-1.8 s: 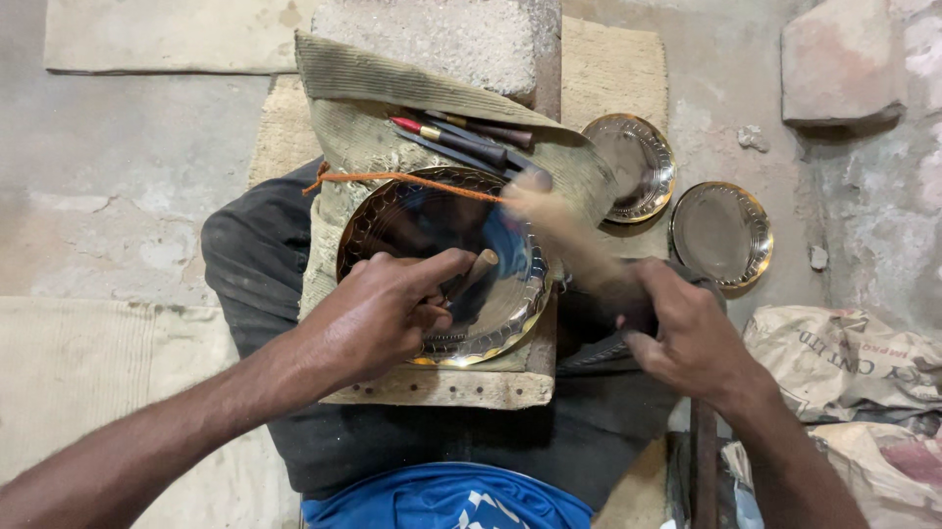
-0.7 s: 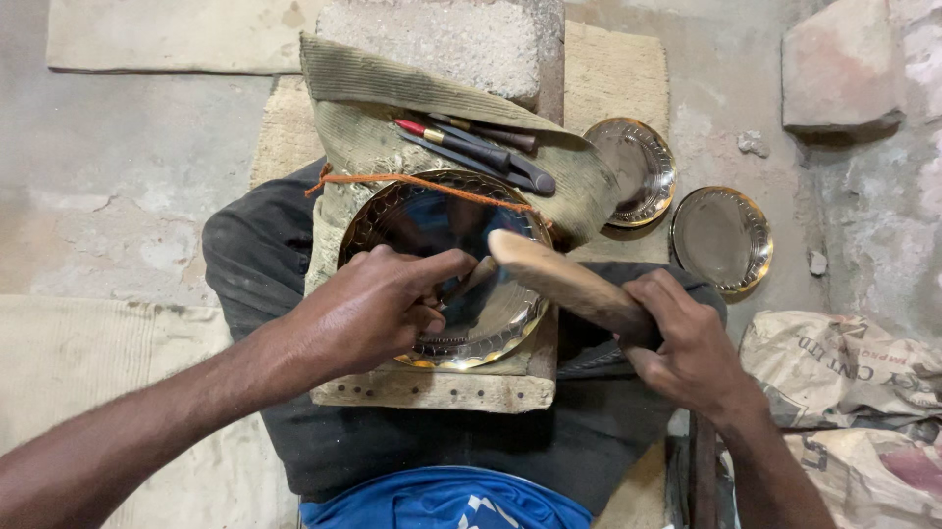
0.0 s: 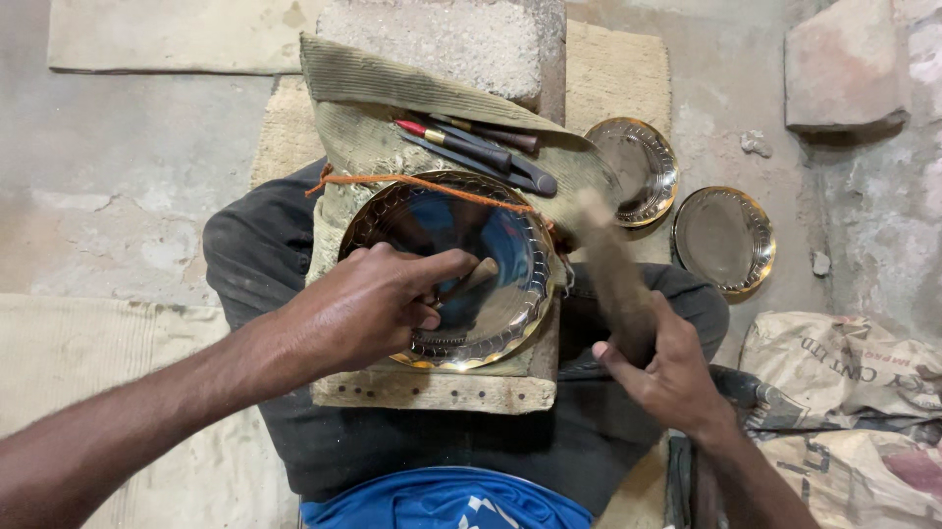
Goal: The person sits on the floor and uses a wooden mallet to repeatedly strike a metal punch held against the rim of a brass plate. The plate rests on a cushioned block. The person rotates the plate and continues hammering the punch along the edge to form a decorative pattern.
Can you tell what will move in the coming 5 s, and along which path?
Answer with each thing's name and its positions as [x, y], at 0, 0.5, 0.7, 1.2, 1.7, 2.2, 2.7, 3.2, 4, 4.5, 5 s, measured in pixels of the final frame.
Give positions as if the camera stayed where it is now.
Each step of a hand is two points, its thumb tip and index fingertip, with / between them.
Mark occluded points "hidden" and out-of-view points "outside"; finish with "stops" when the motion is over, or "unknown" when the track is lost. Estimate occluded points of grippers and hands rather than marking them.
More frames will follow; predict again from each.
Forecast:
wooden mallet: [617, 282] [563, 304] [572, 294] [575, 303] [623, 286] [613, 290] [559, 315] [574, 310] [552, 313] [527, 239] [522, 197]
metal punch: [467, 284] [464, 281] [468, 282] [467, 282] [463, 278] [460, 277] [456, 276] [453, 272] [447, 268] [411, 213] [437, 260]
left hand: [433, 319]/[475, 266] [432, 320]/[471, 268] [425, 315]/[477, 269] [427, 315]/[484, 264] [417, 309]/[483, 257] [425, 313]/[472, 260] [414, 302]/[471, 262] [413, 301]/[471, 257] [406, 297]/[453, 255] [401, 268]/[419, 184] [440, 319]/[446, 248]
right hand: [603, 348]/[623, 305] [605, 374]/[608, 324] [594, 359]/[608, 317] [590, 358]/[609, 318] [594, 351]/[617, 318] [584, 354]/[610, 314] [583, 370]/[593, 332] [576, 363]/[599, 334] [580, 367]/[592, 328] [532, 312]/[554, 280] [539, 285]/[555, 227]

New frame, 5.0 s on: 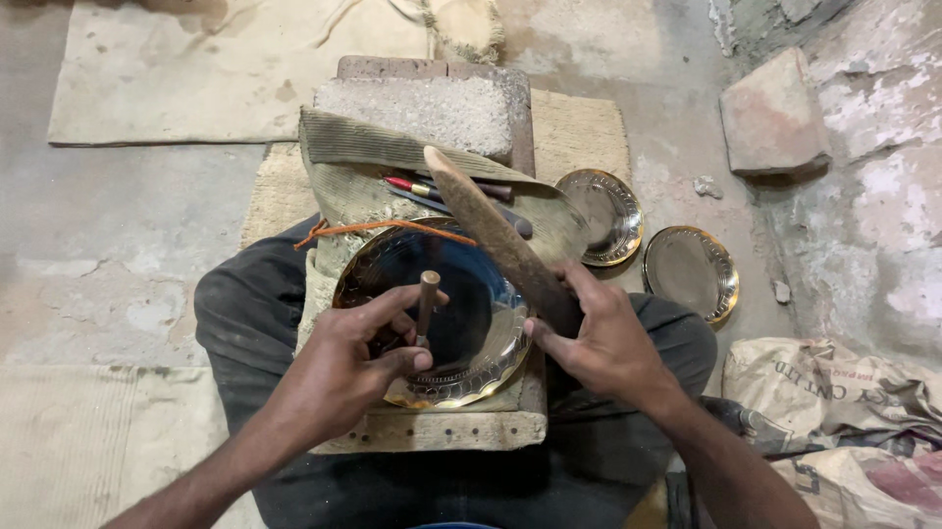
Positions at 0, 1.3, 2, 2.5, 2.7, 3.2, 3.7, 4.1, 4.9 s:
wooden mallet: [502, 242] [574, 227] [567, 257] [585, 228] [591, 234] [562, 293] [556, 296] [548, 303] [543, 294]
metal punch: [425, 306] [454, 322] stops
left hand: [430, 362]/[434, 294] [462, 366]/[452, 310] [457, 365]/[457, 302] [448, 360]/[460, 301] [450, 362]/[458, 301] [442, 366]/[453, 312] [441, 366]/[454, 312] [440, 368]/[447, 321] [434, 369]/[450, 310]
right hand: [524, 324]/[534, 268] [634, 292]/[619, 244] [648, 293]/[619, 245] [633, 304]/[620, 259] [623, 307]/[622, 263] [644, 319]/[617, 272] [644, 321]/[615, 268] [633, 325]/[611, 279] [630, 342]/[611, 292]

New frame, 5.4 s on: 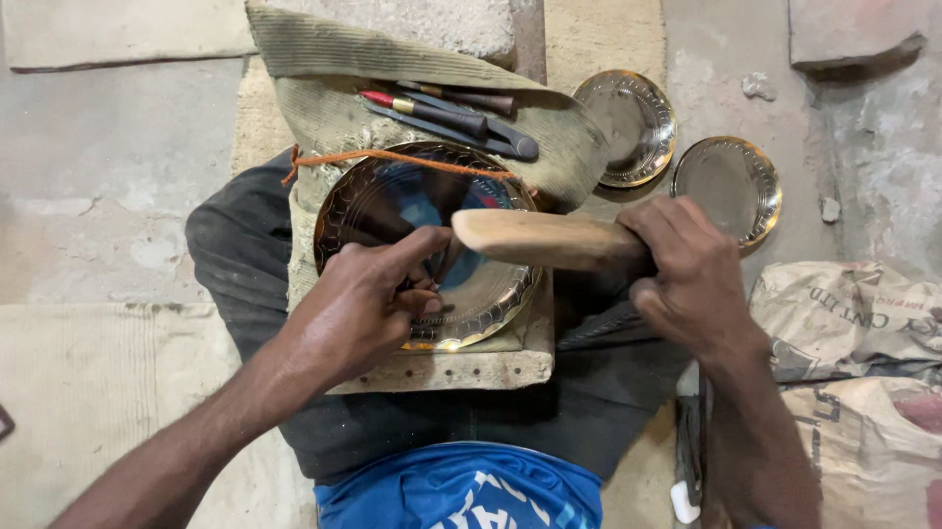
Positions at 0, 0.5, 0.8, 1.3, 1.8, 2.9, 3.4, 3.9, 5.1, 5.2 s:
wooden mallet: [564, 242] [615, 203] [552, 243] [554, 250] [627, 199] [583, 220] [584, 204] [532, 252] [534, 258] [593, 217]
metal punch: [446, 260] [451, 254] [442, 258] [438, 258] [440, 254] [430, 252] [424, 249] [419, 247] stops
left hand: [432, 303]/[448, 244] [430, 298]/[455, 241] [426, 299]/[439, 256] [421, 303]/[433, 252] [412, 298]/[441, 237] [405, 289]/[442, 227] [393, 290]/[431, 230] [404, 292]/[422, 236] [389, 287]/[424, 217] [390, 286]/[422, 217]
right hand: [648, 272]/[626, 220] [613, 273]/[635, 215] [633, 283]/[617, 234] [634, 290]/[613, 231] [604, 276]/[633, 239] [601, 276]/[612, 229] [605, 279]/[616, 218] [616, 304]/[600, 241] [607, 308]/[585, 242] [589, 278]/[614, 226]

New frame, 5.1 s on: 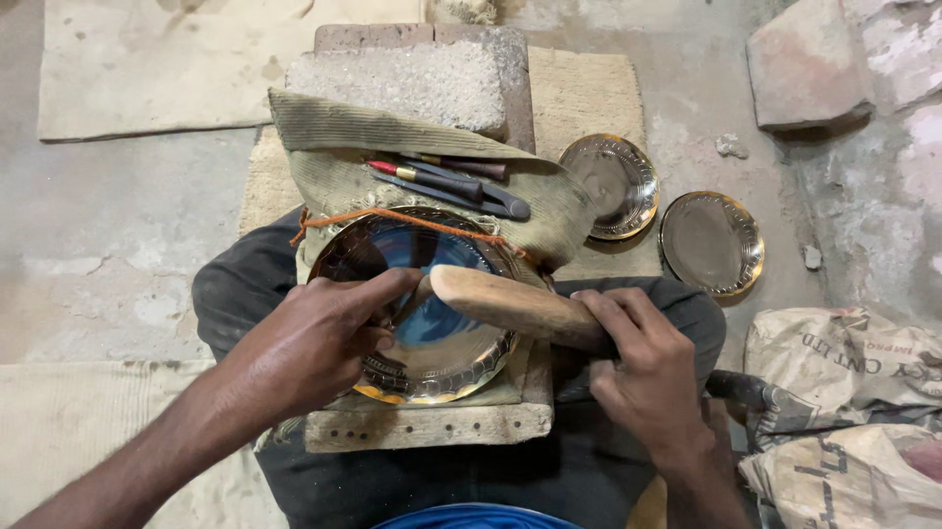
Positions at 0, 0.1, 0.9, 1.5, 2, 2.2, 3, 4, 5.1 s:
wooden mallet: [530, 309] [585, 269] [514, 298] [507, 225] [521, 188] [517, 193] [536, 250] [538, 259] [532, 273]
metal punch: [414, 300] [412, 297] [340, 241] [427, 300] [440, 304] [438, 304] [437, 301] [438, 307] [434, 316]
left hand: [389, 340]/[424, 272] [390, 339]/[421, 272] [355, 300]/[356, 218] [444, 353]/[434, 291] [450, 346]/[436, 279] [453, 348]/[434, 287] [449, 349]/[436, 286] [441, 347]/[439, 287] [432, 354]/[441, 289]
right hand: [604, 358]/[579, 293] [585, 328]/[606, 277] [520, 360]/[542, 322] [552, 281]/[556, 223] [611, 258]/[589, 206] [625, 243]/[603, 198] [631, 259]/[604, 220] [635, 272]/[610, 229] [634, 289]/[601, 246]

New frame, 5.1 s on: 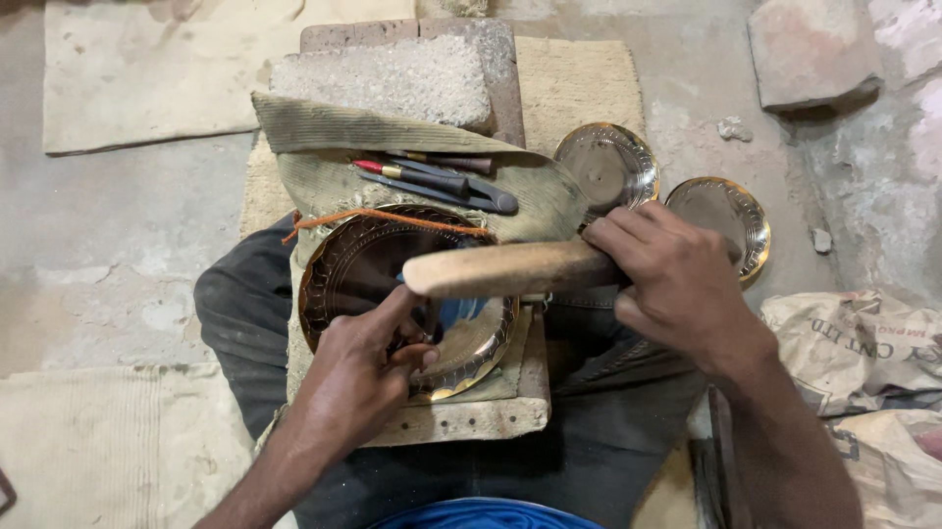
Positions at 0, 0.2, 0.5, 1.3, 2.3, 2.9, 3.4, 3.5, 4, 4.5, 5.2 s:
wooden mallet: [530, 267] [528, 268] [541, 258] [530, 293] [591, 244] [588, 275] [559, 297] [553, 313] [602, 289] [567, 305] [544, 312]
left hand: [431, 352]/[438, 286] [421, 351]/[434, 293] [425, 355]/[435, 298] [412, 353]/[430, 300] [412, 353]/[444, 297] [408, 358]/[445, 295] [404, 356]/[442, 298] stops
right hand: [634, 280]/[598, 237] [626, 289]/[597, 242] [619, 312]/[585, 251] [612, 334]/[586, 271] [593, 330]/[604, 275] [584, 347]/[599, 297] [584, 362]/[591, 314] [585, 368]/[590, 324] [591, 358]/[617, 312] [591, 366]/[596, 318] [588, 379]/[587, 322]

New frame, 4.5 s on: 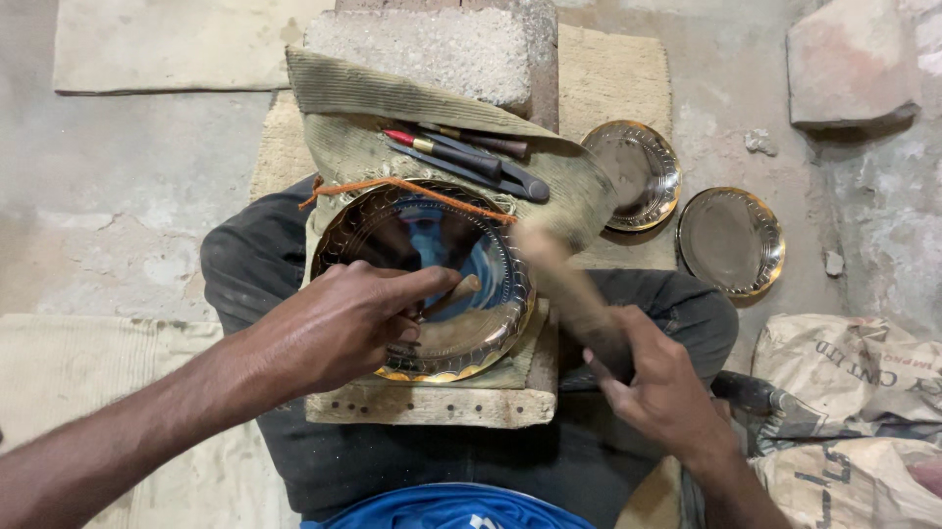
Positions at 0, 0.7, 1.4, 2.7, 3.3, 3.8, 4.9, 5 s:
wooden mallet: [575, 301] [552, 305] [543, 323] [609, 300] [540, 322] [518, 278] [487, 230] [510, 228]
metal punch: [449, 297] [443, 294] [439, 295] [438, 287] [432, 283] [391, 211] [441, 290] [440, 290]
left hand: [411, 331]/[462, 279] [409, 330]/[453, 281] [409, 327]/[455, 285] [403, 313]/[454, 272] [397, 308]/[441, 275] [386, 277]/[404, 199] [455, 334]/[451, 263] [452, 334]/[443, 265]
right hand: [593, 364]/[603, 317] [588, 377]/[595, 320] [594, 391]/[596, 333] [582, 363]/[618, 315] [577, 391]/[582, 336] [523, 350]/[551, 311] [572, 286]/[554, 206] [603, 283]/[576, 210]

